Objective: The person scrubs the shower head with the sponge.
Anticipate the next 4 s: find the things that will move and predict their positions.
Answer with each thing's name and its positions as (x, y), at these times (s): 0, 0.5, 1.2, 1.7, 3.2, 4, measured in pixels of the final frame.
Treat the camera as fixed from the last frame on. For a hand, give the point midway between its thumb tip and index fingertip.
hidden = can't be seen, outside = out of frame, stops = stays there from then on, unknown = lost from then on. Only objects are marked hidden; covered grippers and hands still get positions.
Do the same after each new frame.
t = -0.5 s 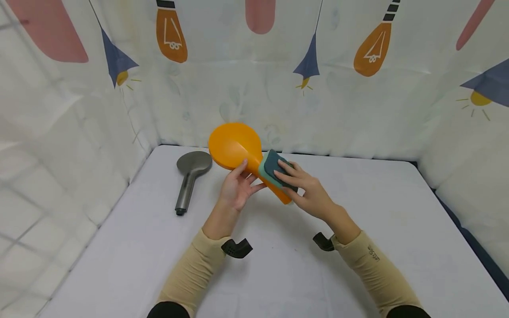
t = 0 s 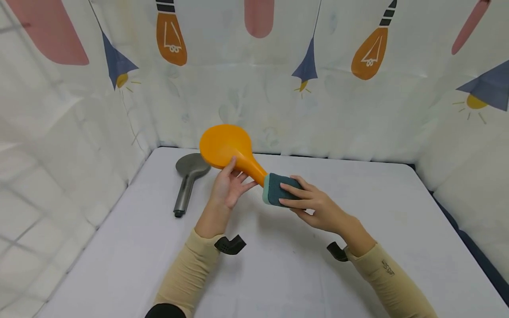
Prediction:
orange shower head: (235, 155) (229, 153) (231, 157) (236, 167) (233, 176) (231, 176)
green sponge: (281, 190) (284, 188) (302, 175) (319, 168) (368, 176) (367, 179)
left hand: (227, 154) (220, 152) (230, 162) (228, 174) (221, 181) (216, 178)
right hand: (278, 207) (283, 204) (297, 186) (311, 175) (359, 175) (358, 180)

